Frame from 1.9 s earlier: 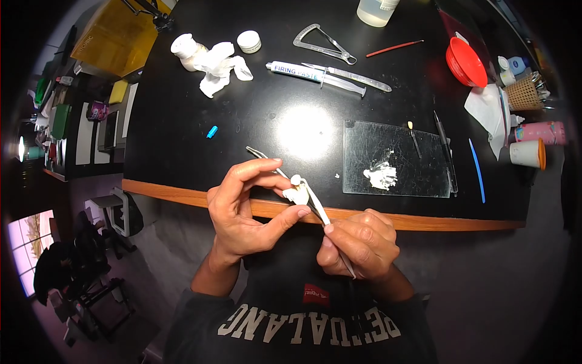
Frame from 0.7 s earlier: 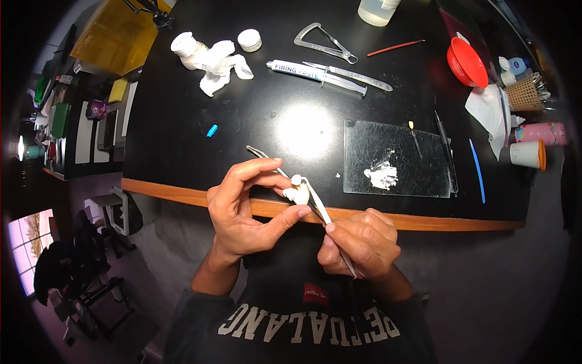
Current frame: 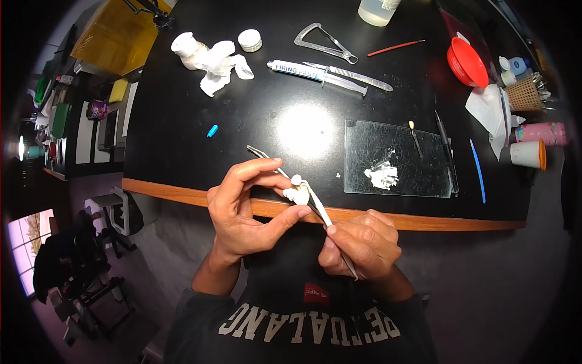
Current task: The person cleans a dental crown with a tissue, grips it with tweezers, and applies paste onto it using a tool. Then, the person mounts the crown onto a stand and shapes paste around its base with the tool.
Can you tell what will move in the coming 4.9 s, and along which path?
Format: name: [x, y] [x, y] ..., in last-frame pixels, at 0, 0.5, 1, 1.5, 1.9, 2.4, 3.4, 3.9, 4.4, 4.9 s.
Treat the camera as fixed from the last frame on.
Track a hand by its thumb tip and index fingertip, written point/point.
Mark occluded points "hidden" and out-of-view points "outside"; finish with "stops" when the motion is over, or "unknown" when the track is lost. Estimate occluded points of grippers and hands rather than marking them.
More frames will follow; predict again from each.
white sculpting tool: [329, 224] [329, 225] [329, 227] [329, 227] [329, 226] [330, 224] [329, 226] [328, 226] [330, 233] [393, 225]
white dental crown: [296, 179] [295, 179] [294, 179] [295, 181] [295, 181] [296, 182] [294, 181] [295, 181] [295, 182] [305, 190]
right hand: [330, 233]/[328, 227] [330, 234]/[329, 228] [331, 233]/[329, 229] [330, 235]/[330, 233] [328, 236]/[330, 232] [329, 233]/[330, 228] [330, 234]/[329, 228] [330, 234]/[331, 228] [334, 240]/[331, 237] [391, 232]/[394, 224]

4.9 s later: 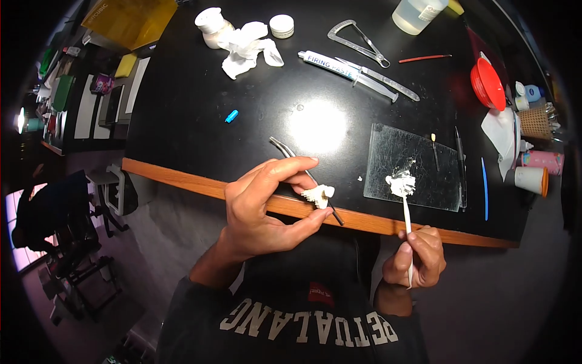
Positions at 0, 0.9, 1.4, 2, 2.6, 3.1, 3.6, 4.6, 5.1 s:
white sculpting tool: [409, 235] [398, 233] [354, 237] stops
left hand: [322, 210]/[311, 160] [309, 214]/[307, 158] [306, 211]/[309, 158] [308, 211]/[309, 159] [313, 209]/[313, 162] unknown
right hand: [406, 241]/[411, 234] [393, 241]/[401, 233] [349, 247]/[356, 243] stops

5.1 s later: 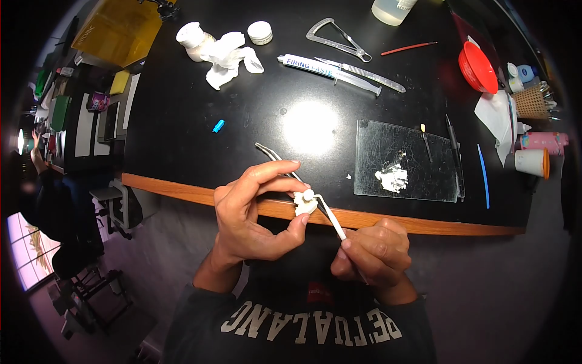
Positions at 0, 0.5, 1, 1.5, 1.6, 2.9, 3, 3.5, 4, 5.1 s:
white sculpting tool: [343, 236] [343, 235] [343, 236] [343, 237] [343, 237] [371, 238] [383, 236] [383, 225] [379, 223] [378, 220]
right hand: [342, 244]/[345, 244] [339, 245]/[343, 241] [342, 245]/[345, 243] [340, 244]/[343, 243] [340, 244]/[343, 243] [369, 246]/[371, 241] [377, 243]/[381, 238] [383, 236]/[384, 225] [379, 230]/[381, 223] [379, 229]/[378, 220]

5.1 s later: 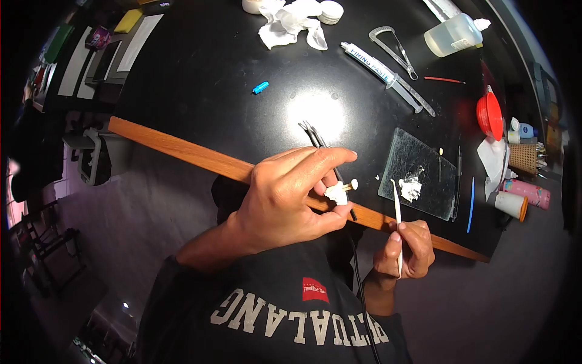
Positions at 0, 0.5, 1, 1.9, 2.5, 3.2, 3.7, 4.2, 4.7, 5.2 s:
white sculpting tool: [399, 224] [403, 226] [421, 195] [454, 179] [448, 196] [433, 186] [434, 190] [435, 193] [424, 233] [420, 229]
white honeycomb stand with pegs: [336, 193] [343, 195] [381, 194] [428, 181] [428, 195] [417, 193] [419, 195] [411, 193] [382, 180] [379, 181]
white dental crown: [355, 184] [358, 179] [395, 176] [440, 154] [439, 169] [428, 168] [430, 170] [418, 167] [386, 158] [385, 159]
left hand: [341, 199]/[354, 156] [348, 207]/[349, 150] [379, 216]/[371, 178] [420, 185]/[419, 170] [414, 214]/[419, 189] [421, 222]/[411, 180] [411, 219]/[408, 178] [401, 225]/[409, 173] [381, 206]/[376, 167] [379, 204]/[375, 169]
right hand: [397, 232]/[403, 223] [398, 232]/[405, 225] [396, 212]/[416, 198] [435, 193]/[452, 176] [436, 205]/[448, 191] [426, 200]/[432, 185] unknown

